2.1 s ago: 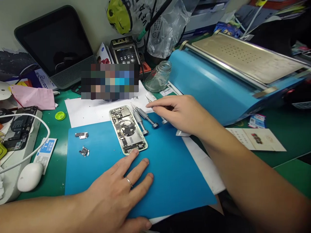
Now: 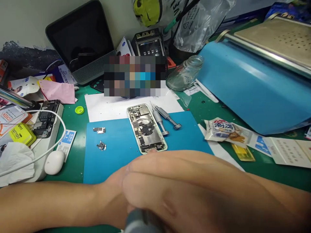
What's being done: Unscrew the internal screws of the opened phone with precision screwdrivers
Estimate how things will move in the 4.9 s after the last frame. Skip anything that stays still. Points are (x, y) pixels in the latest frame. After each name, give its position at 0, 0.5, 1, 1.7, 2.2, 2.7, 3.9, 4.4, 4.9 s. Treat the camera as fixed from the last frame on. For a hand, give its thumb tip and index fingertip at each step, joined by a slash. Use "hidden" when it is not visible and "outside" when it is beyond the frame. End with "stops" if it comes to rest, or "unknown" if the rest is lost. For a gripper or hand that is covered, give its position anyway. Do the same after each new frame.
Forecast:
gray precision screwdriver: (141, 221) (164, 147) (156, 144) (155, 146) (153, 147) (155, 150) (152, 150) (154, 143) (158, 138)
right hand: outside/(128, 218) (160, 148)/(174, 137) (155, 146)/(161, 137) (152, 148)/(152, 139) (156, 147)/(151, 147) (152, 151)/(152, 152) (157, 151)/(149, 149) (153, 149)/(150, 135) (155, 145)/(159, 127)

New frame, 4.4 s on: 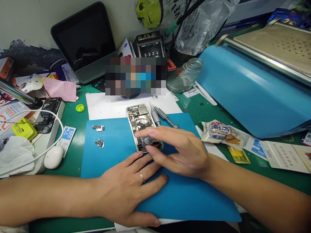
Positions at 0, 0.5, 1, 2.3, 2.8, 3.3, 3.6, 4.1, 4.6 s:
gray precision screwdriver: (149, 140) (153, 136) (153, 130) (149, 134) stops
right hand: (149, 146)/(145, 132) (151, 143)/(153, 124) (151, 140)/(155, 117) (146, 141)/(146, 123) (147, 141)/(146, 123) (148, 142)/(148, 123) (147, 142)/(148, 123) (148, 141)/(148, 123) (149, 142)/(148, 128)

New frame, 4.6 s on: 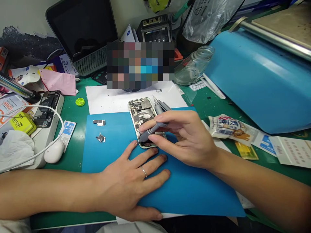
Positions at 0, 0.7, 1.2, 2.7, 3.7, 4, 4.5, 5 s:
gray precision screwdriver: (152, 129) (153, 129) (153, 127) (156, 124) (156, 125) (158, 123) (232, 76) (181, 101)
left hand: (165, 219)/(170, 173) (164, 217)/(169, 173) (164, 217)/(170, 173) (163, 216)/(169, 174) (163, 217)/(169, 173) (164, 217)/(169, 173) (165, 219)/(170, 172) (161, 213)/(172, 172)
right hand: (152, 137)/(151, 122) (151, 136)/(152, 119) (150, 135)/(153, 117) (152, 133)/(158, 113) (153, 132)/(158, 114) (154, 130)/(163, 107) (201, 78)/(208, 79) (173, 103)/(169, 104)

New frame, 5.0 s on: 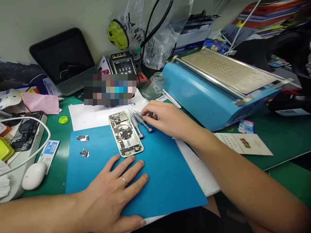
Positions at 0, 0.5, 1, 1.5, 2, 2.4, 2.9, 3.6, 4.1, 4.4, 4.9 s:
gray precision screwdriver: (150, 115) (145, 119) (142, 117) (142, 116) (143, 113) (145, 109) (139, 112) (150, 109) (146, 108) stops
right hand: (145, 116)/(142, 118) (142, 122)/(140, 118) (140, 121)/(144, 121) (139, 119)/(142, 123) (140, 113)/(144, 118) (141, 110)/(145, 113) (139, 113)/(139, 114) (145, 105)/(147, 109) (142, 107)/(139, 98) (143, 107)/(139, 96) (141, 111)/(138, 93)

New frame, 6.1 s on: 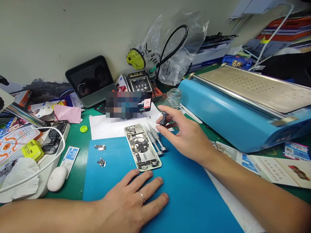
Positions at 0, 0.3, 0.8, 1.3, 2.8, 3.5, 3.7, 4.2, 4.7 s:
gray precision screwdriver: (163, 120) (163, 121) (163, 120) (164, 120) (146, 154) (144, 156) (144, 157) (157, 147) hidden
left hand: outside/(169, 197) outside/(170, 198) outside/(169, 197) outside/(171, 197) outside/(169, 197) outside/(169, 198) outside/(169, 197) outside/(162, 213) (143, 174)/(141, 169)
right hand: (159, 125)/(155, 108) (159, 126)/(156, 108) (159, 125)/(156, 108) (159, 125)/(156, 108) (146, 161)/(141, 145) (141, 161)/(133, 153) (141, 161)/(132, 153) (154, 154)/(161, 133) unknown

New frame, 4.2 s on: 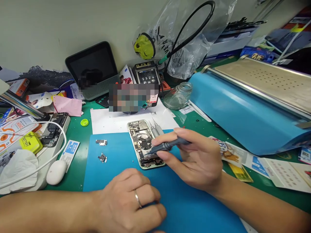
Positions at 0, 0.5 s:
left hand: outside/(165, 213) (147, 173)/(145, 168)

